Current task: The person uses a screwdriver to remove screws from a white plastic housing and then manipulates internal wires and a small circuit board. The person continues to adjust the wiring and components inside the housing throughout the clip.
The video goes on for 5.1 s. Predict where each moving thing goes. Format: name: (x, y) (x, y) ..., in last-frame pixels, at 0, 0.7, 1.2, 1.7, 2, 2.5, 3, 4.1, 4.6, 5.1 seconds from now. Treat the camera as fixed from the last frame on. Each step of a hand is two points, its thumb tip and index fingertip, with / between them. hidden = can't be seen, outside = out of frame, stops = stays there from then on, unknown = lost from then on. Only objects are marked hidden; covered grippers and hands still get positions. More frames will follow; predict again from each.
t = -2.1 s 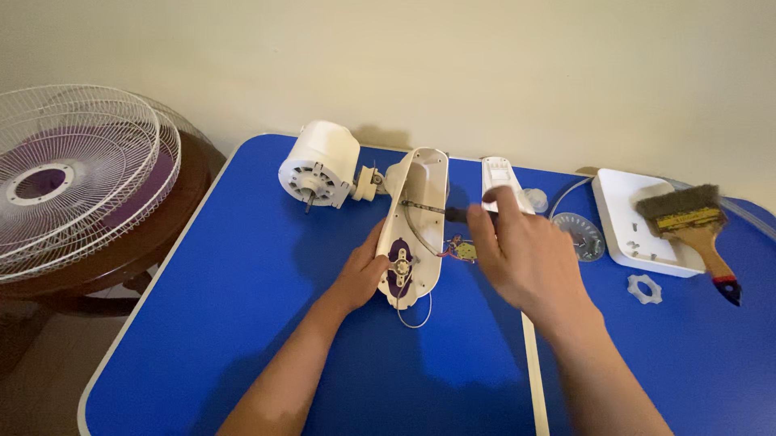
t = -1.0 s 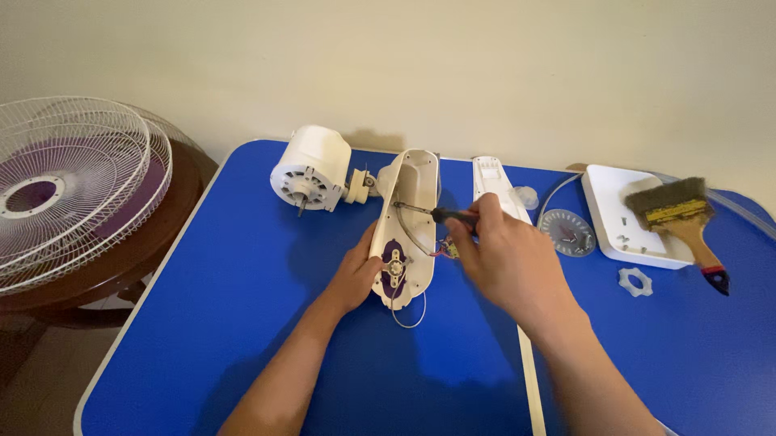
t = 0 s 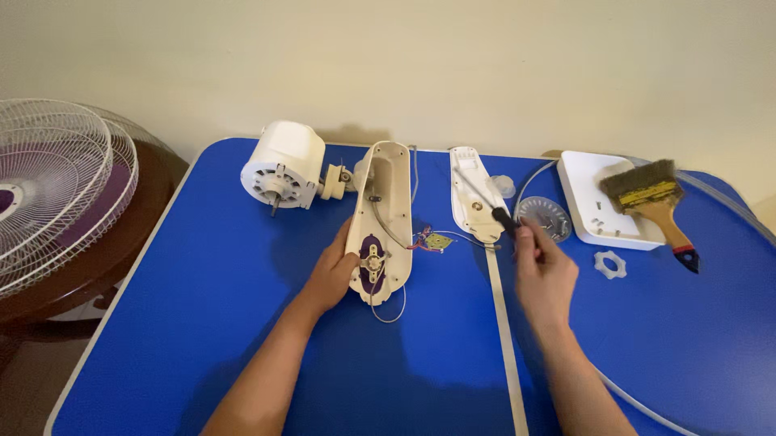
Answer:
black and red screwdriver: (500, 214) (472, 236) (461, 246) (435, 237) stops
small yellow circuit board with wires: (438, 242) (438, 242) (438, 242) (431, 248) (428, 246) (416, 260) (421, 255) (402, 263) stops
gray power cable: (415, 179) (415, 179) (415, 179) (415, 179) (415, 179) (415, 179) (415, 179) (420, 183) (441, 172) (470, 189)
right hand: (524, 228)/(528, 216) (475, 256)/(481, 238) (474, 248)/(478, 231) (448, 253)/(438, 248) (445, 254)/(440, 242) (426, 273)/(441, 232) (437, 268)/(447, 224) (431, 180)/(429, 187) (443, 171)/(437, 172) (494, 219)/(488, 207)

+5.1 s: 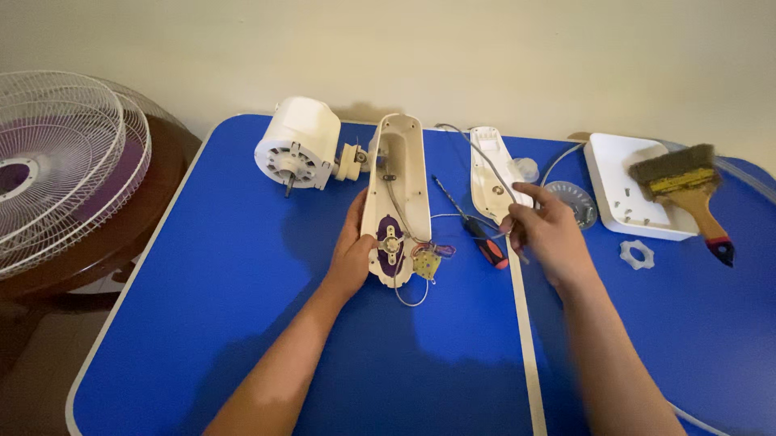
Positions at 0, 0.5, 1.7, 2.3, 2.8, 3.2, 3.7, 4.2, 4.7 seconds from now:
white plastic fan housing with motor: (398, 199) (397, 197) (380, 184) (368, 180) (371, 180) (383, 187) (389, 189) stops
small yellow circuit board with wires: (426, 263) (426, 263) (437, 224) (420, 196) (425, 201) (445, 226) stops
gray power cable: (496, 173) (443, 157) stops
thin white pull cord: (415, 304) (415, 304) (424, 277) (483, 273) (515, 247) (510, 258) (517, 255) (529, 257) (529, 257)
left hand: (373, 238)/(371, 189) (376, 240)/(370, 189) (368, 228)/(359, 185) (359, 225)/(352, 182) (362, 225)/(355, 183) (369, 230)/(359, 186) (372, 234)/(364, 187) stops
right hand: (516, 206)/(509, 192) (472, 239)/(476, 227) (424, 288)/(430, 282) (500, 281)/(526, 292) (570, 231)/(577, 251) (570, 242)/(574, 234) (551, 252)/(565, 258) (594, 236)/(596, 222) (420, 285)/(419, 274)

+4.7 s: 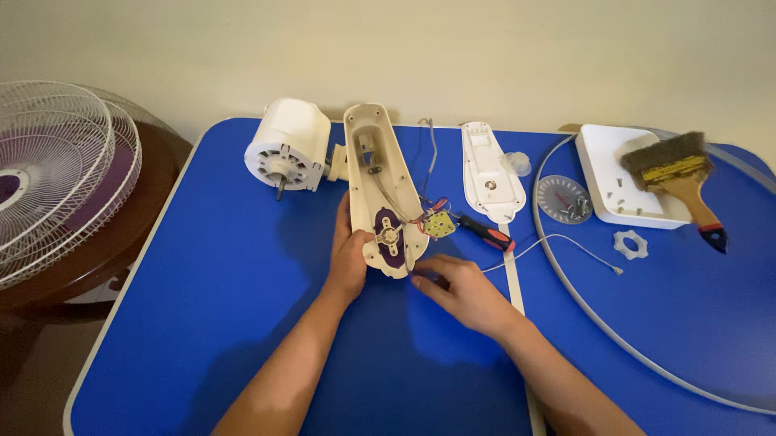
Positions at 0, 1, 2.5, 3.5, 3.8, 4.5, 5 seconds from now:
small yellow circuit board with wires: (439, 224) (431, 236) (395, 249) (373, 268) (384, 247) stops
gray power cable: (434, 157) (434, 157) (434, 157) (434, 157) (429, 172) (383, 144) (389, 144)
right hand: (415, 283)/(414, 272) (448, 236)/(439, 235) (427, 253)/(428, 248) (422, 254)/(412, 242) (448, 173)/(439, 178) (389, 138)/(393, 116) (389, 136)/(399, 116)

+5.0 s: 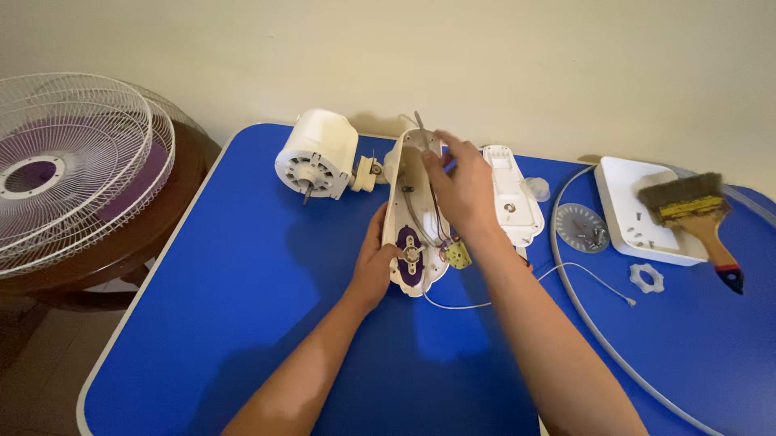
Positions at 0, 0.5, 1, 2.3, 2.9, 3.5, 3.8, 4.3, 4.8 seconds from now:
small yellow circuit board with wires: (457, 254) (458, 256) (433, 258) (428, 261) (432, 260) (432, 261) (431, 261) (433, 261) (441, 254)
gray power cable: (428, 163) (434, 179) stops
left hand: (398, 253)/(391, 202) (398, 250)/(391, 201) (402, 247)/(392, 202) (404, 240)/(395, 204) (415, 239)/(400, 204) (414, 252)/(399, 203) (412, 252)/(400, 203) (410, 250)/(399, 202) (418, 248)/(400, 203)
right hand: (425, 155)/(435, 136) (463, 258)/(463, 258) (438, 262)/(431, 262) (427, 259)/(425, 262) (427, 255)/(427, 254) (425, 256)/(425, 255) (425, 256)/(426, 255) (431, 260)/(431, 262) (431, 260)/(431, 258)

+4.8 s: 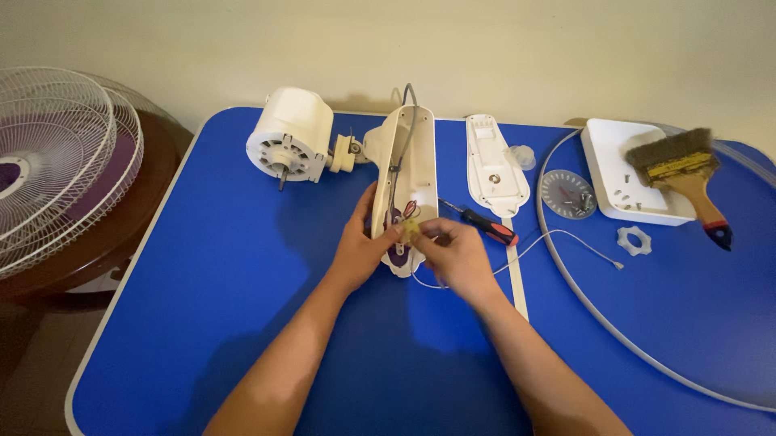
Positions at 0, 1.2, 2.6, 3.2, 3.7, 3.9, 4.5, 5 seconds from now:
small yellow circuit board with wires: (410, 230) (420, 217) (402, 222) (401, 233) stops
left hand: (400, 226)/(380, 181) (387, 218)/(375, 180) (386, 217)/(376, 180) (386, 215)/(378, 182) (387, 217)/(377, 180) (389, 218)/(378, 181) (389, 225)/(379, 180) (388, 230)/(380, 178)
right hand: (414, 238)/(415, 236) (407, 233)/(423, 208) (404, 246)/(403, 219) (414, 259)/(412, 239) (410, 257)/(402, 207) (409, 256)/(397, 210) stops

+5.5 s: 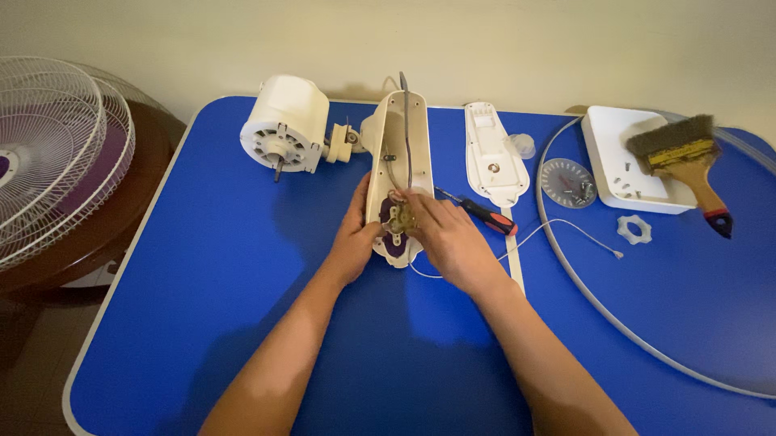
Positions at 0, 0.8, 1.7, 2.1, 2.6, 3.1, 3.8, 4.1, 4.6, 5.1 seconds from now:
left hand: (383, 227)/(374, 171) (388, 226)/(377, 171) (398, 228)/(379, 170) (402, 225)/(380, 169) (400, 227)/(382, 171) (403, 224)/(381, 169) (405, 223)/(382, 169) (403, 224)/(380, 169) (399, 225)/(380, 169) (396, 225)/(381, 168)
right hand: (414, 237)/(408, 194) (411, 246)/(395, 207) (409, 243)/(393, 209) (414, 243)/(396, 206) (412, 243)/(395, 208) (412, 243)/(395, 208) (410, 242)/(395, 208) (413, 241)/(396, 206) stops

